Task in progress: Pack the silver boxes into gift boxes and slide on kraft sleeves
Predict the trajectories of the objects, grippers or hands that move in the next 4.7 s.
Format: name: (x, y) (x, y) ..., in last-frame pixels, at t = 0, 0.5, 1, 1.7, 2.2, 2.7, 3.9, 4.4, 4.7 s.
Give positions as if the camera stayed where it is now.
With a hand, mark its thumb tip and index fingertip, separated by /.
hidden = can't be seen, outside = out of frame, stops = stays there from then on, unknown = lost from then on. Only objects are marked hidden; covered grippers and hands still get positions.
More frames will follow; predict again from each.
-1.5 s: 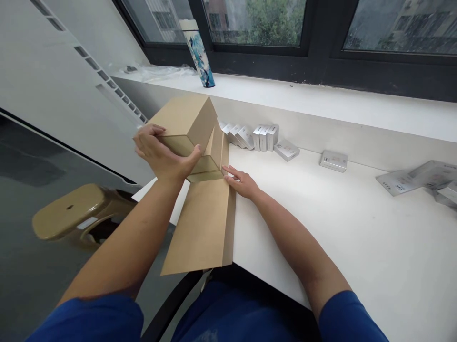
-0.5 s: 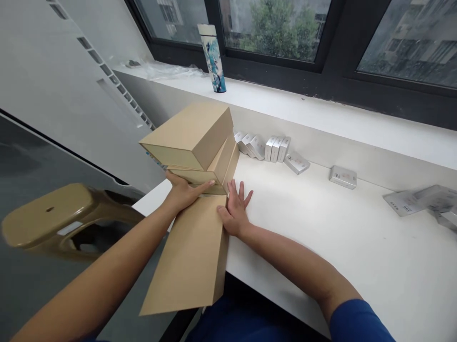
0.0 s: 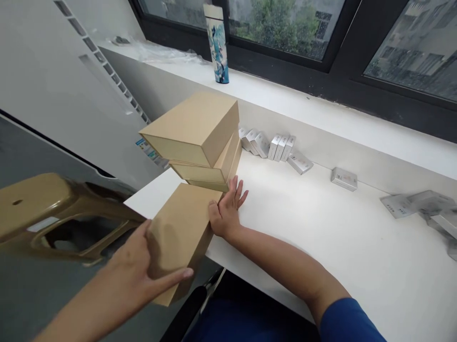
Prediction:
kraft-sleeved gift box: (180, 233) (172, 222) (178, 212) (179, 204) (179, 201) (237, 204) stops
small silver box: (344, 179) (344, 179) (344, 179) (344, 179) (344, 179) (344, 179) (343, 176) (347, 197) (349, 212)
small silver box: (398, 206) (398, 206) (398, 206) (398, 206) (398, 206) (398, 206) (395, 201) (378, 203) (374, 207)
right hand: (211, 206)/(230, 179) (207, 194)/(224, 179) (206, 195)/(223, 180) (218, 196)/(233, 180) (218, 196)/(232, 181) (302, 215)/(313, 199) (373, 199)/(412, 202) (361, 208)/(375, 203) (365, 215)/(382, 209)

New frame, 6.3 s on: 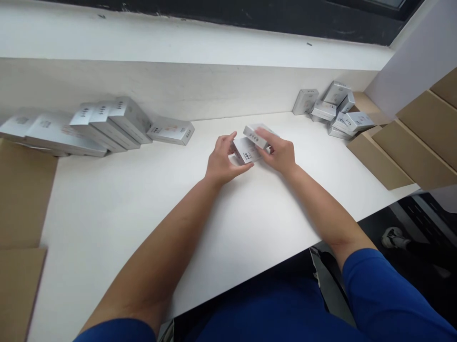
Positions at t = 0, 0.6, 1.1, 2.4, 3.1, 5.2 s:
small silver box: (246, 150) (250, 158) stops
small silver box: (258, 136) (258, 142) (246, 146) stops
kraft gift box with hinged lid: (446, 87) (446, 87) (446, 87) (446, 87) outside hidden
right hand: (256, 145)/(253, 131) (275, 129)/(270, 122) (263, 136)/(255, 134) outside outside unknown

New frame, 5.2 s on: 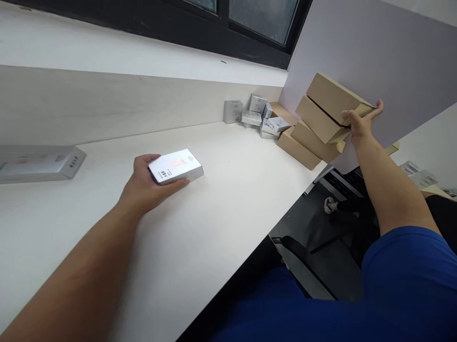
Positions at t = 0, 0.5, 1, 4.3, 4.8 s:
kraft gift box with hinged lid: hidden (304, 121) (184, 260) hidden hidden
left hand: (188, 184)/(156, 160) (172, 163)/(136, 150) outside/(110, 257) unknown

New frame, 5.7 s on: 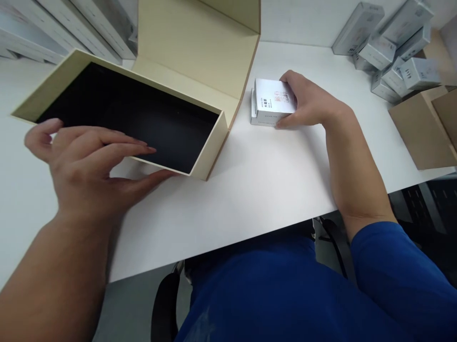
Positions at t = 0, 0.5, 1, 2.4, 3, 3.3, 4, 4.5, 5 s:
small silver box: (270, 118) (307, 139) (288, 128) (272, 164) stops
small silver box: (275, 98) (320, 135) (317, 122) hidden (293, 154) stops
kraft gift box with hinged lid: (132, 116) (163, 146) (172, 137) (261, 159) stops
left hand: (167, 166)/(148, 151) (207, 193)/(213, 188) (158, 180)/(102, 122) (169, 181)/(172, 155) (161, 129)/(101, 91) (163, 64)/outside (167, 54)/(122, 5) (160, 44)/outside (162, 50)/outside
right hand: (276, 126)/(275, 93) (316, 161)/(318, 126) (300, 171)/(279, 84) unknown

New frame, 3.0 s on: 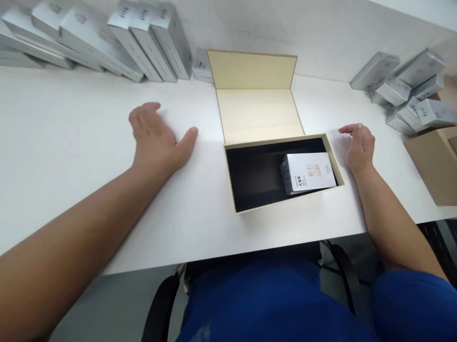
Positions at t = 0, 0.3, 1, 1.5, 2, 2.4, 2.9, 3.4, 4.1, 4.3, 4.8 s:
small silver box: (154, 43) (154, 43) (176, 23) (179, 27) (180, 29) (177, 39) (172, 105) (172, 110) (179, 111) (178, 112) (133, 127)
small silver box: (171, 40) (171, 40) (197, 32) (198, 36) (196, 39) (191, 51) (167, 130) (158, 149) stops
left hand: (196, 136)/(158, 102) (210, 86)/(147, 32) (216, 79)/(190, 44) (211, 72)/(186, 37) (210, 76)/(185, 37) (206, 79)/(174, 44) (181, 129)/(157, 98) (125, 105)/(106, 85) (191, 134)/(159, 130) (183, 133)/(149, 118) (60, 89)/(60, 106)
right hand: (360, 125)/(337, 132) (356, 126)/(340, 134) (341, 131)/(338, 136) (337, 132)/(338, 128) (342, 132)/(343, 124) (345, 128)/(344, 123) (341, 130)/(342, 123) (337, 133)/(340, 124) (336, 135)/(337, 125) stops

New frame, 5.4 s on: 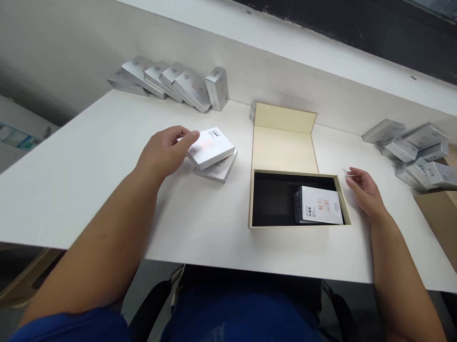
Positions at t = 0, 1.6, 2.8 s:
small silver box: (211, 147) hidden (277, 198)

